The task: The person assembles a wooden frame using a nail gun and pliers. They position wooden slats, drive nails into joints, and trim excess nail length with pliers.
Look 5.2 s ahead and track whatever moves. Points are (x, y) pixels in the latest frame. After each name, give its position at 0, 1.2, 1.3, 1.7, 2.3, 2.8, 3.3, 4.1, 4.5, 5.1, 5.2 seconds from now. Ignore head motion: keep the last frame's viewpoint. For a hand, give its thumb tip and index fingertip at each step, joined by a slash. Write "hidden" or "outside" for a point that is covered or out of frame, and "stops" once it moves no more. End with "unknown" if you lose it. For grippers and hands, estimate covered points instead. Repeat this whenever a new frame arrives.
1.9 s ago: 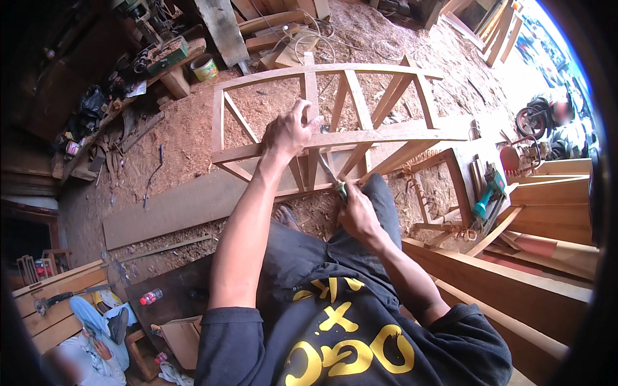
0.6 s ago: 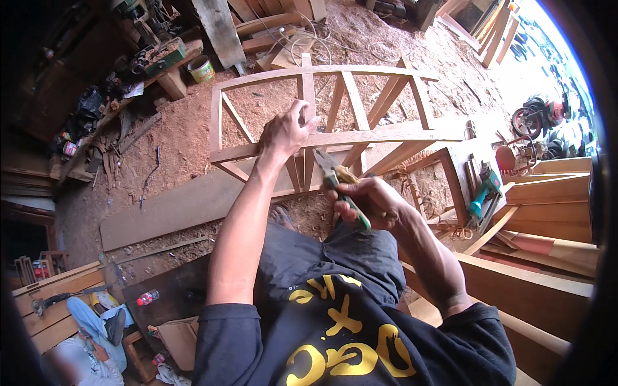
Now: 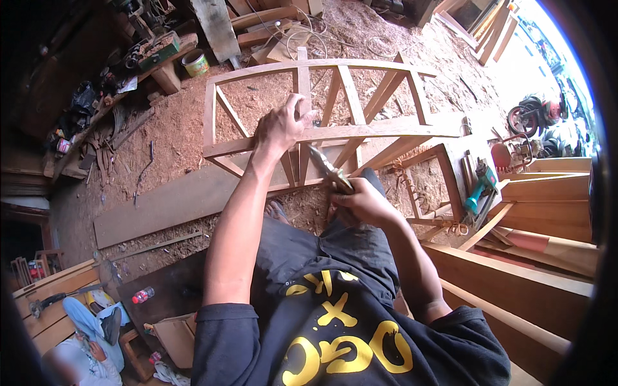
curved wooden slat frame: (323, 116) (326, 115) (325, 114) (325, 114) (324, 113) (327, 113) (325, 114) (322, 115) (334, 128) stops
green-handled pliers: (334, 176) (332, 173) (335, 173) (346, 172) (326, 180) (345, 177) (340, 177) (360, 163) (394, 185) (463, 184) (463, 175)
left hand: (318, 112)/(305, 100) (322, 112)/(308, 100) (321, 112)/(307, 100) (320, 110)/(307, 99) (320, 111)/(308, 100) (320, 113)/(310, 103) (318, 112)/(307, 104) (317, 114)/(307, 105) (312, 118)/(305, 108) (310, 146)/(314, 128) (308, 146)/(313, 129)
right hand: (337, 199)/(331, 194) (337, 187)/(338, 181) (341, 188)/(340, 181) (352, 174)/(341, 183) (322, 200)/(319, 193) (345, 192)/(343, 196) (348, 185)/(341, 185) (375, 176)/(360, 180) (390, 209)/(383, 204) (453, 193)/(465, 188) (455, 183)/(466, 179)

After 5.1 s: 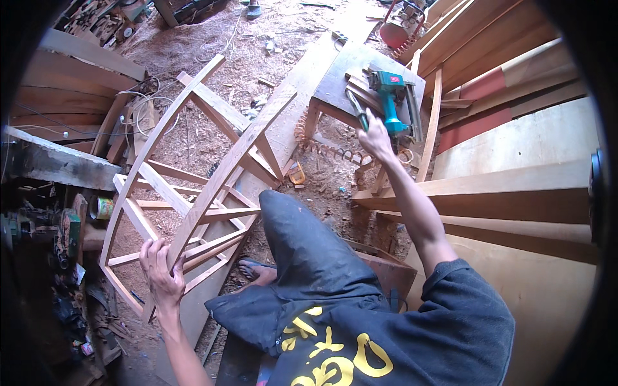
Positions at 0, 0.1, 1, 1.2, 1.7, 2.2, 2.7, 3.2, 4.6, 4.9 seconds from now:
curved wooden slat frame: (198, 198) (198, 198) (187, 188) (184, 193) (187, 198) (193, 211) (193, 208) (193, 207) (198, 207) (204, 195)
green-handled pliers: (360, 113) (353, 103) (345, 96) stops
teal pneumatic nail gun: (392, 96) (392, 96) (393, 86) (406, 92) (345, 88) (299, 93) (284, 88) (261, 94) (270, 80) (341, 85)
left hand: (182, 258)/(168, 246) (181, 259)/(168, 248) (261, 147)/(228, 128) (260, 152)/(236, 143) (286, 168)/(270, 166) (272, 133)/(250, 140) (269, 126)/(257, 136) (270, 127)/(261, 135) (266, 131)/(255, 137) (277, 133)/(255, 137)
right hand: (358, 130)/(368, 112) (353, 118)/(362, 101) (391, 102)/(403, 90) (396, 94)/(406, 97) (351, 104)/(359, 105) (328, 79)/(326, 65) (303, 83)/(292, 68) (278, 89)/(266, 79) (279, 77)/(272, 74) (345, 106)/(351, 103)

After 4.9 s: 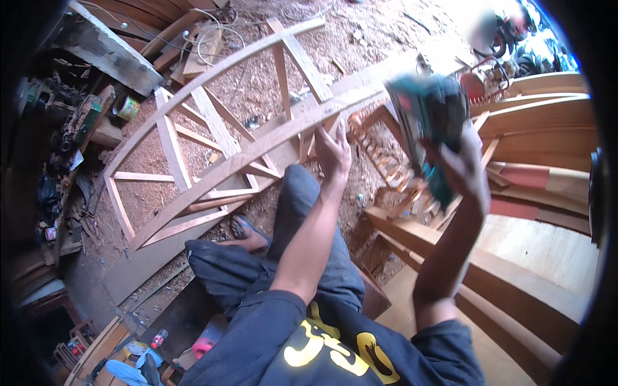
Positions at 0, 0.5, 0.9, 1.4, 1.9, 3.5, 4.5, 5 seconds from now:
curved wooden slat frame: (237, 145) (228, 138) (228, 138) (228, 138) (224, 138) (237, 142) (228, 135) (225, 135)
teal pneumatic nail gun: (433, 125) (432, 189) (454, 157) (465, 165) (451, 75) (418, 218) (453, 144) (447, 132)
left hand: (339, 125)/(316, 117) (290, 183)/(288, 171) (140, 210)/(134, 201) (137, 161)/(133, 153) (208, 82)/(208, 71) (206, 83)/(201, 86) (203, 83)/(192, 89) (130, 131)/(118, 128)
right hand: (422, 142)/(426, 141) (428, 189)/(431, 182) (450, 151)/(461, 154) (461, 159)/(461, 163) (442, 73)/(443, 75) (416, 221)/(420, 212) (440, 156)/(457, 140) (436, 146)/(455, 141)

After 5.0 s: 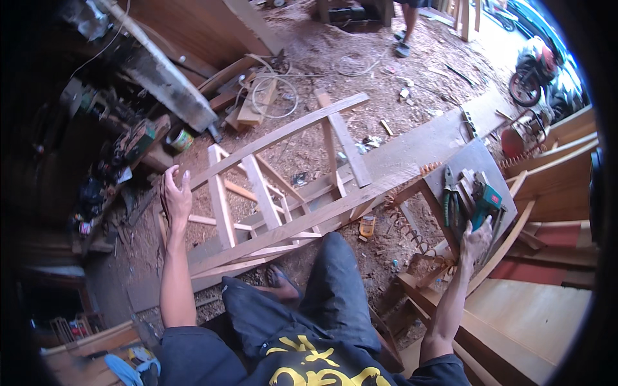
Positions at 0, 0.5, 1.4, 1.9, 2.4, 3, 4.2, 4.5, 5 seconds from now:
curved wooden slat frame: (275, 193) (254, 207) (260, 268) (183, 249) (193, 233) (231, 235) (221, 238) (215, 237) (237, 238)
teal pneumatic nail gun: (486, 207) (474, 222) stops
left hand: (187, 172)/(176, 165) (167, 223)/(174, 227) (163, 295)/(167, 299) (89, 247)/(96, 229) (110, 224)/(115, 214) (283, 142)/(285, 140) (154, 256)/(154, 256) (152, 260)/(153, 263) (160, 248)/(159, 252)
right hand: (473, 222)/(493, 216) (345, 137)/(358, 113) (394, 196)/(398, 201) (316, 167)/(318, 172) (281, 199)/(282, 201) (345, 188)/(340, 182) (313, 152)/(321, 152) (328, 139)/(336, 145) (350, 124)/(355, 124)

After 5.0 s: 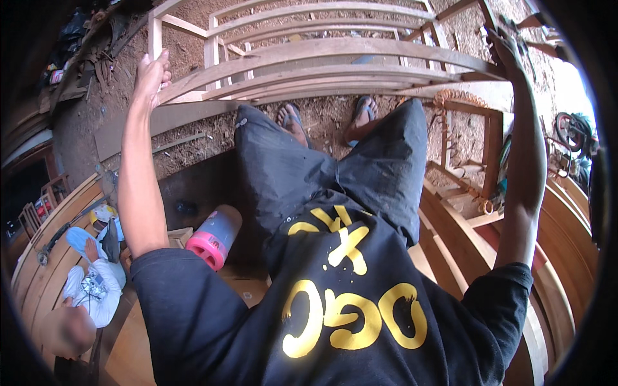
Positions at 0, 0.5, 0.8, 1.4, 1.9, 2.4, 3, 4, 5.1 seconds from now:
curved wooden slat frame: (323, 50) (328, 45) (331, 48) (329, 38) (329, 31) (319, 29) (328, 19) (325, 35) (309, 27)
left hand: (169, 52)/(165, 58) (168, 44)/(163, 47) (170, 45)/(167, 48) (171, 42)/(152, 34) (182, 6)/outside (194, 16)/outside (168, 17)/(164, 3) (330, 145)/(332, 139) (345, 139)/(345, 134)
right hand: (486, 28)/(484, 31) (487, 30)/(483, 26) (482, 30)/(484, 33) (473, 25)/(485, 29) (474, 27)/(494, 29) (482, 42)/(500, 43) (476, 39)/(492, 34) (347, 167)/(352, 149) (177, 72)/(189, 48)

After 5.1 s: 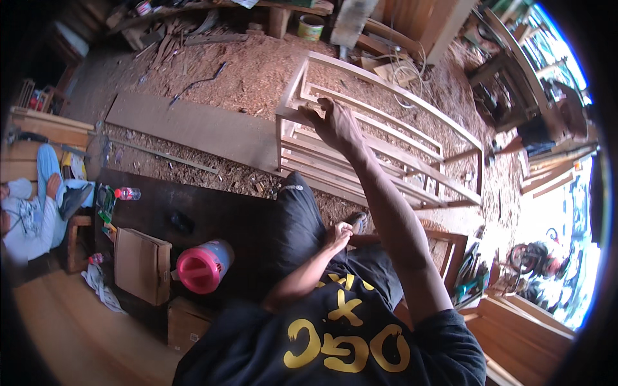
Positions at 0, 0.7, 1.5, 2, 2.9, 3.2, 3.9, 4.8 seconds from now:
curved wooden slat frame: (377, 140) (396, 86) (383, 123) (372, 120) (363, 152) (367, 147) (373, 155) (373, 147)
left hand: (348, 231)/(349, 228) (313, 163)/(317, 164) (380, 48)/(352, 55) (417, 100)/(396, 86) (390, 196)/(391, 185) (369, 194)/(374, 181) (274, 133)/(251, 129) (263, 117)/(263, 122)
right hand: (306, 113)/(317, 103) (503, 39)/(498, 40) (465, 189)/(458, 187) (474, 149)/(462, 140) (441, 211)/(432, 210) (434, 224)/(432, 220) (470, 227)/(475, 228) (474, 200)/(472, 196)

